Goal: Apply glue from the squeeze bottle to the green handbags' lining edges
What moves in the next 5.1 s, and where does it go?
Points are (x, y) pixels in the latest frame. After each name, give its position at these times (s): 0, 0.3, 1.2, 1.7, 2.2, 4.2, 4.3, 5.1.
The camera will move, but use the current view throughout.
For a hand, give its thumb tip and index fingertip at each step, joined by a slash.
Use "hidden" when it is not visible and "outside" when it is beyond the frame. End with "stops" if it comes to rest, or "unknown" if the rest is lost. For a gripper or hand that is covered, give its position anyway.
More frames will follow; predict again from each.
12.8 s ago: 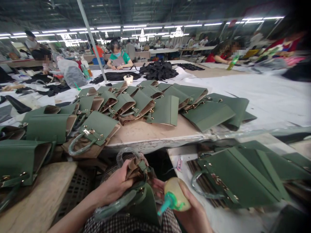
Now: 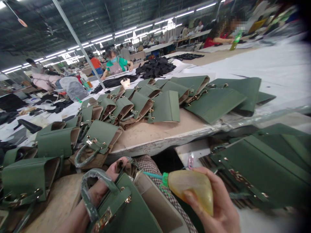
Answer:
yellow glue squeeze bottle: (190, 188) (194, 180) (180, 161) (182, 168) (187, 173) (196, 181) (189, 179) (179, 170)
green handbag with brown lining: (131, 207) (137, 202) (139, 190) (139, 190) (140, 191) (135, 188) (134, 189) (133, 200)
left hand: (132, 174)/(129, 169) (139, 175)/(134, 161) (144, 164)/(144, 155) (145, 163)/(144, 155) (146, 164)/(144, 155) (139, 176)/(135, 170) (140, 181)/(135, 176) (137, 194)/(137, 192)
right hand: (188, 188)/(195, 173) (189, 181)/(198, 165) (175, 161)/(181, 151) (177, 168)/(182, 157) (180, 173)/(185, 162) (190, 178)/(195, 169) (185, 178)/(190, 168) (174, 166)/(178, 161)

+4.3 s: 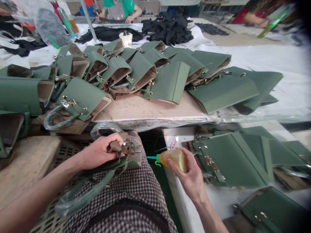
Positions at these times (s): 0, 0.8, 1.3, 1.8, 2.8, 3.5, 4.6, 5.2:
yellow glue squeeze bottle: (173, 160) (165, 150) (164, 155) (165, 155) (167, 163) (165, 167) (167, 174) (163, 176)
green handbag with brown lining: (114, 162) (112, 171) (113, 169) (113, 171) (115, 175) (114, 174) stops
left hand: (122, 155)/(118, 149) (117, 167)/(117, 165) (119, 165)/(117, 162) (121, 168)/(117, 165) (108, 188)/(110, 191) (112, 185)/(109, 186) (117, 184)/(110, 178) (118, 186)/(111, 180)
right hand: (170, 158)/(177, 150) (162, 146)/(166, 142) (161, 152)/(165, 147) (162, 154)/(167, 147) (163, 162)/(170, 154) (163, 161)/(163, 162) (166, 167)/(161, 167) (160, 171)/(159, 169)

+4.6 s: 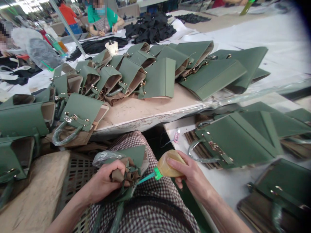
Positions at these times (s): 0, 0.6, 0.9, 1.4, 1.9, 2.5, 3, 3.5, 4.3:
yellow glue squeeze bottle: (171, 164) (167, 168) (169, 165) (171, 162) (173, 159) (173, 157) (172, 164) stops
right hand: (168, 158)/(165, 160) (163, 163)/(163, 162) (165, 160)/(166, 160) (167, 157)/(169, 157) (170, 153)/(172, 153) (171, 152)/(173, 151) (168, 159)/(168, 159) (169, 157)/(170, 158) (169, 160)/(169, 159)

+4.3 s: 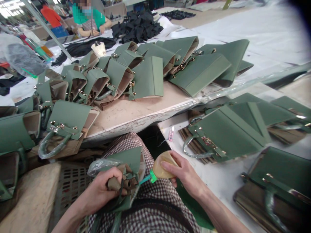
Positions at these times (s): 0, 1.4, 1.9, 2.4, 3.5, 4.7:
yellow glue squeeze bottle: (166, 166) (168, 173) (162, 172) (167, 167) (140, 189) (140, 189)
green handbag with brown lining: (119, 178) (115, 185) (115, 186) (116, 185) (101, 204) (103, 203)
left hand: (124, 190)/(115, 187) (105, 198)/(100, 184) (106, 198)/(101, 186) (109, 196)/(103, 185) (76, 188)/(73, 176) (86, 177)/(76, 172)
right hand: (161, 162)/(162, 160) (165, 169)/(166, 158) (159, 167)/(161, 160) (164, 163)/(166, 157) (133, 197)/(144, 163) (136, 196)/(143, 165)

